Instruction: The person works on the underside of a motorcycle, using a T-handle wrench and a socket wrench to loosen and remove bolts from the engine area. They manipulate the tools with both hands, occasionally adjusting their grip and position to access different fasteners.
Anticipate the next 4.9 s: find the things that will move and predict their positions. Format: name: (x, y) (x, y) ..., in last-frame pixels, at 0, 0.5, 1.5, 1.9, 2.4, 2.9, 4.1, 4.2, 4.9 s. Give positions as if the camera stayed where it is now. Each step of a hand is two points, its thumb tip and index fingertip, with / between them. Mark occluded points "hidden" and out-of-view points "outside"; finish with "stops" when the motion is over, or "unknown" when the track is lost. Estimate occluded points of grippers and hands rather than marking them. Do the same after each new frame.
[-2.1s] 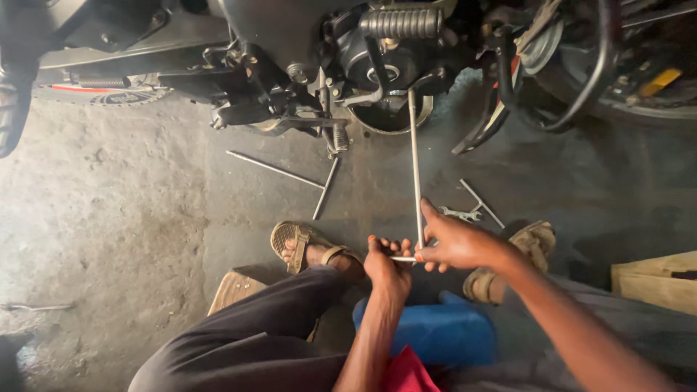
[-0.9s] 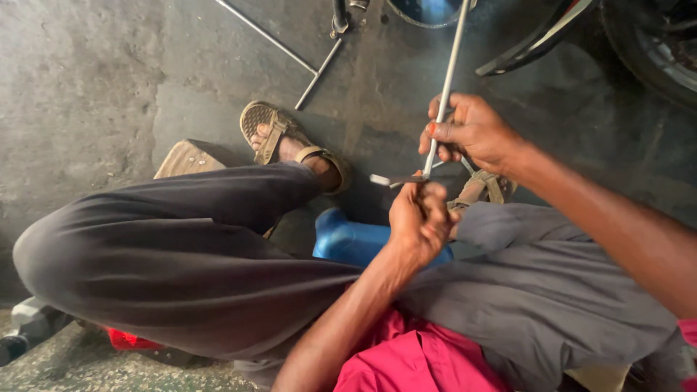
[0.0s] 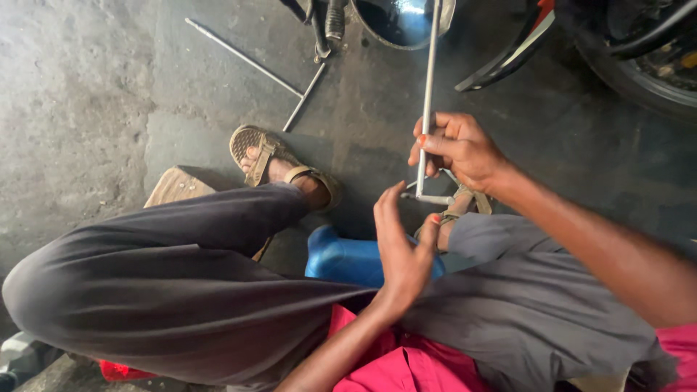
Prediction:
long T-handle socket wrench: (429, 93) (454, 88) (470, 87) (474, 91) (477, 84) (475, 78) (445, 91) (448, 92) (452, 92)
left hand: (431, 220)/(399, 191) (438, 221)/(421, 173) (455, 210)/(440, 163) (467, 214)/(457, 177) (494, 235)/(529, 205) (492, 228)/(516, 213) (354, 147)/(366, 191) (355, 147)/(374, 180) (378, 172)/(377, 168)
right hand: (423, 138)/(418, 136) (439, 156)/(433, 151) (455, 145)/(444, 140) (466, 136)/(444, 131) (469, 131)/(445, 125) (467, 120)/(446, 104) (424, 206)/(439, 208) (432, 202)/(444, 197) (447, 205)/(448, 129)

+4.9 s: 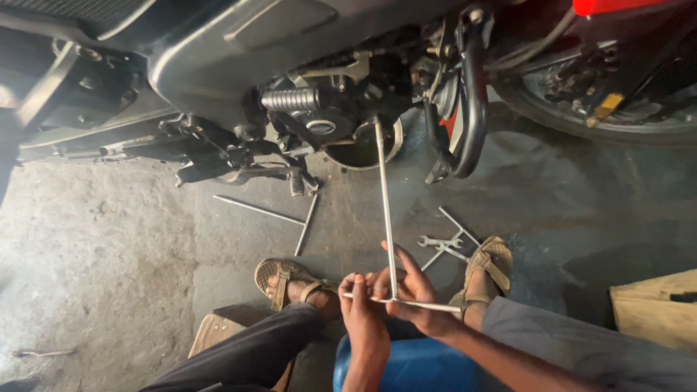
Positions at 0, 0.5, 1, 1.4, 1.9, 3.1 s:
long T-handle socket wrench: (387, 210) (400, 222) (397, 219) (398, 216) (402, 211) (396, 245)
left hand: (356, 283)/(357, 278) (370, 286)/(372, 283) (371, 283)/(374, 280) (371, 280)/(373, 277) (501, 325)/(476, 285) (390, 282)/(395, 293)
right hand: (390, 308)/(385, 242) (396, 300)/(402, 256) (396, 289)/(401, 249) (398, 287)/(400, 246) (405, 273)/(395, 263) (380, 284)/(392, 284)

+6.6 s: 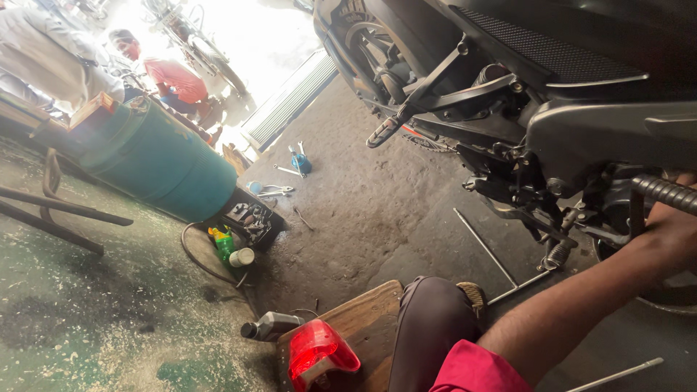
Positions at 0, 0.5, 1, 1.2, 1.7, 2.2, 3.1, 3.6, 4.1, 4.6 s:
right hand: outside/(677, 198) outside/(683, 198) (629, 300)/(631, 289) outside outside outside outside (695, 228)/outside outside outside

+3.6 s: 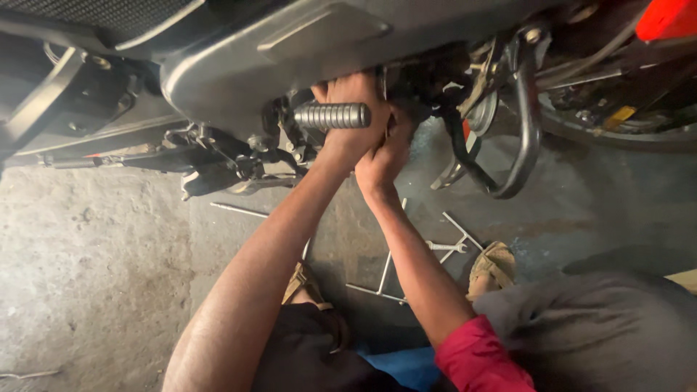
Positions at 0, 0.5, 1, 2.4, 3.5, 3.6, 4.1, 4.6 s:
small open-end spanner: (384, 98) (386, 100) (409, 118) (427, 83) (394, 110) (395, 111) (443, 87) (403, 186)
left hand: (383, 96)/(374, 57) (378, 81)/(380, 63) (381, 86)/(376, 75) (383, 86)/(375, 52) (374, 95)/(369, 78) (380, 92)/(371, 61) (370, 95)/(362, 74) (376, 69)/(367, 57)
right hand: (362, 119)/(390, 105) (369, 123)/(388, 103) (401, 106)/(403, 89) (400, 60)/(404, 70) (387, 103)/(388, 98) (385, 104)/(388, 97) (417, 68)/(414, 73) (391, 177)/(388, 179)

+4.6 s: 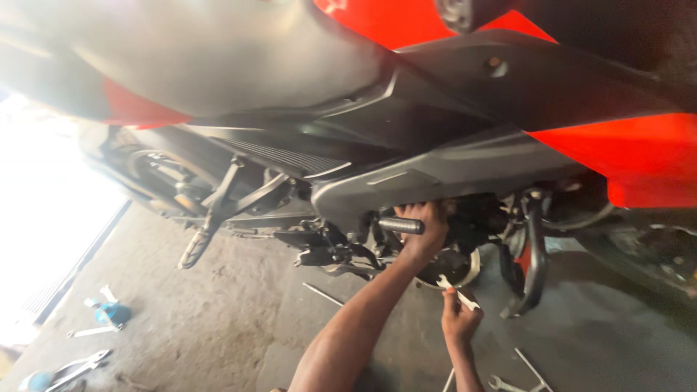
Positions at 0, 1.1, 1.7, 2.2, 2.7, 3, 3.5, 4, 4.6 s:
small open-end spanner: (458, 294) hidden hidden hidden outside outside stops

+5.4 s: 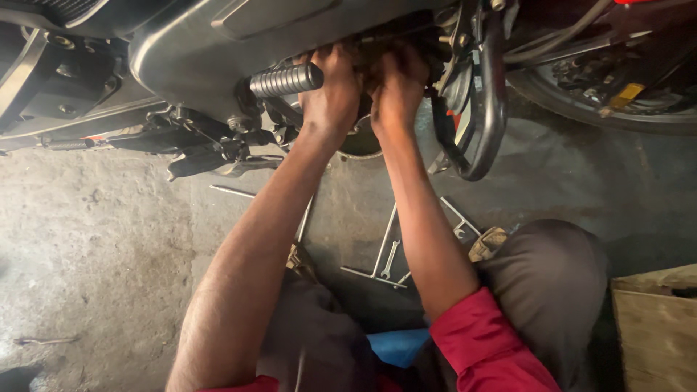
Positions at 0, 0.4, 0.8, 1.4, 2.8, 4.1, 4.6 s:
left hand: (354, 72)/(349, 54) (356, 74)/(348, 56) (359, 74)/(344, 53) (342, 73)/(337, 52) (345, 66)/(344, 38) stops

